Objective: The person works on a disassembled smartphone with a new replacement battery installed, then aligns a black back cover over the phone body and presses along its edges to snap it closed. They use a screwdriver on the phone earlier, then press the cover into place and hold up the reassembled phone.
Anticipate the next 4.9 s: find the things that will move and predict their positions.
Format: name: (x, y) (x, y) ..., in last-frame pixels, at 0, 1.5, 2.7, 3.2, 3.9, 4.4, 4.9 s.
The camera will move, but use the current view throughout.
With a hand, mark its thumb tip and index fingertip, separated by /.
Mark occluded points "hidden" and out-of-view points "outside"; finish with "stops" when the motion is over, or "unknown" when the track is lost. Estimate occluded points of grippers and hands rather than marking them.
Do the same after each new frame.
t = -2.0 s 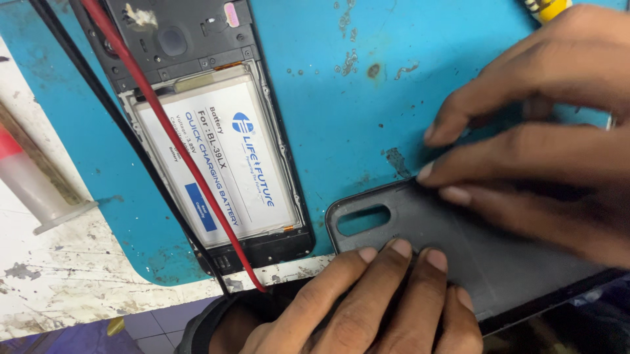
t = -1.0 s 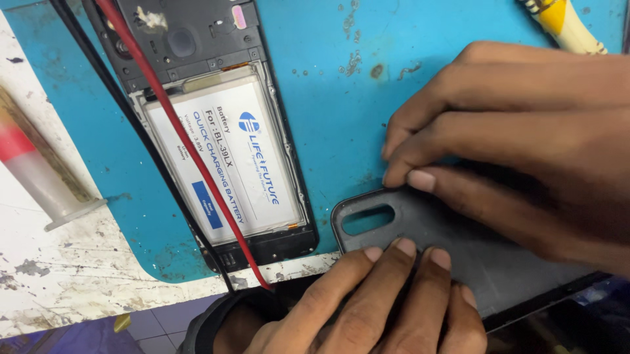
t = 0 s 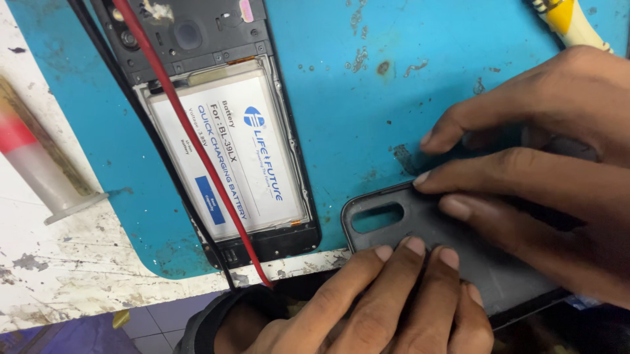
black phone back cover: (502, 246) (500, 228) (496, 240) (500, 240) (504, 238) (507, 239) (504, 246)
left hand: (463, 288)/(453, 279) (445, 291)/(439, 282) (463, 288)/(444, 287) (458, 288)/(445, 287) (464, 294)/(446, 290) (459, 289)/(451, 291) (455, 281)/(448, 285)
right hand: (455, 214)/(431, 188) (445, 130)/(443, 97) (441, 194)/(438, 165) (447, 183)/(438, 158) (450, 188)/(443, 167) (428, 189)/(431, 163) (423, 214)/(400, 173)

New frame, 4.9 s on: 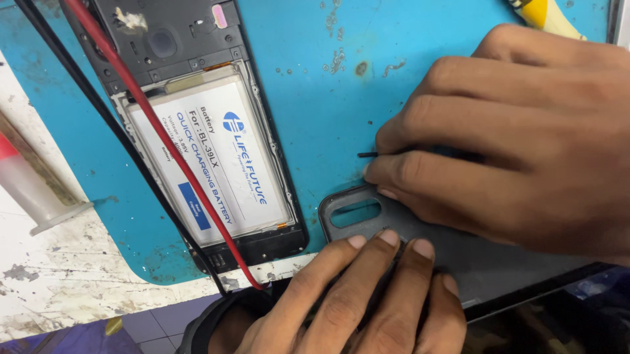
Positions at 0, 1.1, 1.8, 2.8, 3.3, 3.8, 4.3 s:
black phone back cover: (487, 241) (485, 235) (484, 233) stops
right hand: (409, 212)/(385, 172) (428, 173)/(386, 165) (468, 206)/(441, 189) (489, 224)/(452, 207) (495, 222)/(446, 200) (475, 172)/(461, 149) (432, 193)/(428, 164)

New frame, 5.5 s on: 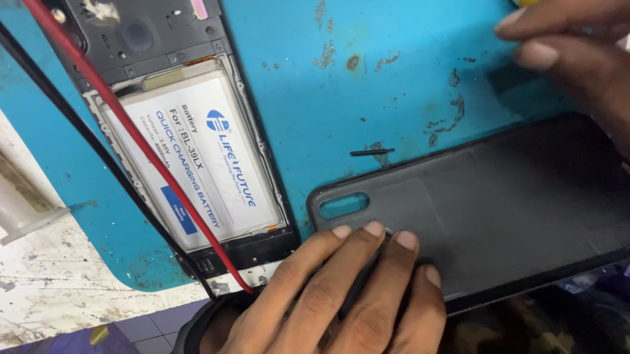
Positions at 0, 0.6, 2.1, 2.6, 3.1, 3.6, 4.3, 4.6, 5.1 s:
black phone back cover: (477, 214) (481, 216) (476, 224) (464, 222) (472, 241) (466, 249) (471, 237) (469, 239) (467, 244)
thin black side-button strip: (372, 151) (372, 151) (395, 148) hidden hidden hidden hidden hidden hidden
left hand: (428, 279)/(421, 279) (426, 271)/(417, 275) (432, 279)/(422, 271) (413, 294)/(422, 270) (425, 278)/(417, 268) (427, 291)/(424, 271) (430, 290)/(424, 272) (423, 291)/(428, 268) (416, 287)/(422, 266)
right hand: (517, 39)/(494, 24) (475, 80)/(455, 58) (443, 165)/(420, 142) (420, 253)/(380, 213) (414, 231)/(390, 188) (406, 227)/(366, 191) (403, 190)/(387, 158) (397, 212)/(387, 173) (395, 221)/(380, 176)

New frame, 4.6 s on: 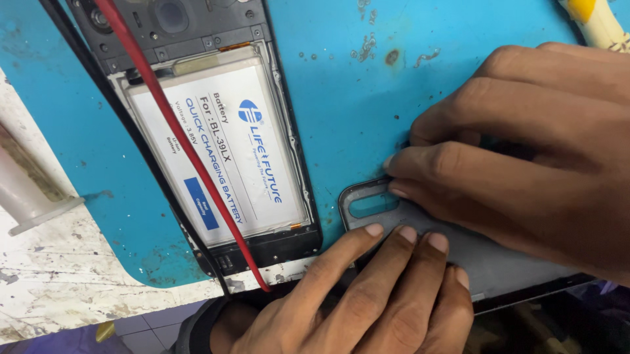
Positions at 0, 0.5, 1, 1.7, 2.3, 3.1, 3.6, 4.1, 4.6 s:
black phone back cover: (494, 244) (493, 249) (500, 215) (489, 210) (487, 204) (480, 200) (478, 201) (482, 208) (466, 211)
left hand: (444, 294)/(451, 271) (437, 290)/(445, 270) (439, 280)/(440, 248) (422, 276)/(431, 238) (413, 266)/(422, 229) (409, 250)/(416, 220) (420, 226)/(419, 209) (440, 217)/(426, 213) (420, 208)/(433, 180)
right hand: (418, 214)/(410, 174) (416, 223)/(404, 177) (574, 277)/(530, 219) (480, 286)/(437, 197) (470, 291)/(434, 197) (473, 287)/(440, 200) (458, 264)/(445, 195) (474, 261)/(477, 191) (466, 251)/(466, 184)

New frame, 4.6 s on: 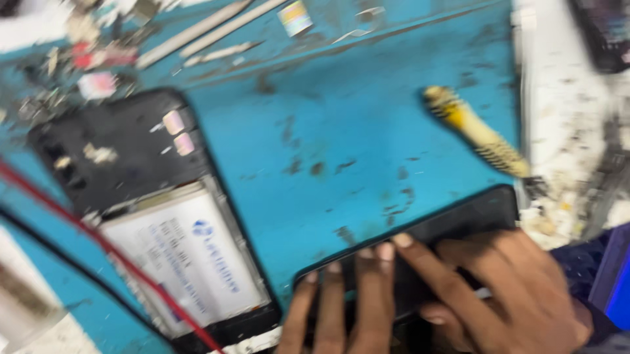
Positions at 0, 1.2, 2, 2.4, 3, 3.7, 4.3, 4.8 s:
black phone back cover: (413, 270) (405, 259) (399, 258) (399, 257) (396, 254) (399, 251) (432, 260) (425, 259)
red and white toothbrush: hidden hidden (512, 253) (512, 237) (486, 234) (461, 300) (405, 307) (382, 321)
left hand: (374, 270)/(381, 247) (418, 313)/(364, 243) (407, 302)/(363, 240) (403, 302)/(361, 242) (405, 301)/(362, 241) (423, 347)/(360, 242) outside/(374, 237) outside/(366, 236)
right hand: (419, 305)/(413, 244) outside (534, 307)/(544, 276) (532, 291)/(541, 269) (520, 285)/(525, 282) (504, 334)/(500, 320) (453, 338)/(434, 316) outside/(396, 315)

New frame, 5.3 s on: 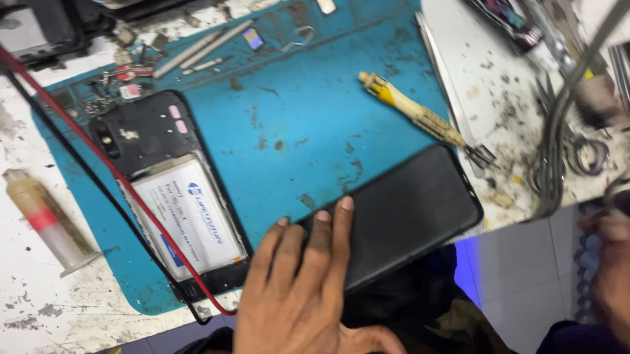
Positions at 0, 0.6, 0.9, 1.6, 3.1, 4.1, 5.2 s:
black phone back cover: (384, 221) (394, 216) (394, 219) (375, 213) (369, 217) (372, 201) (372, 201)
open smartphone with white battery: (167, 190) (167, 190) (167, 190) (167, 190) (167, 190) (187, 185) (184, 198)
yellow and cream screwdriver: (413, 110) (413, 110) (413, 110) (413, 110) (413, 110) (434, 88) (444, 79)
left hand: (407, 329)/(343, 208) (350, 236)/(370, 212) (350, 241)/(374, 216) (367, 264)/(347, 203) (310, 262)/(322, 235) (257, 242)/(144, 229) (224, 244)/(78, 225)
right hand: (540, 248)/(549, 243) (516, 178)/(516, 159) unknown

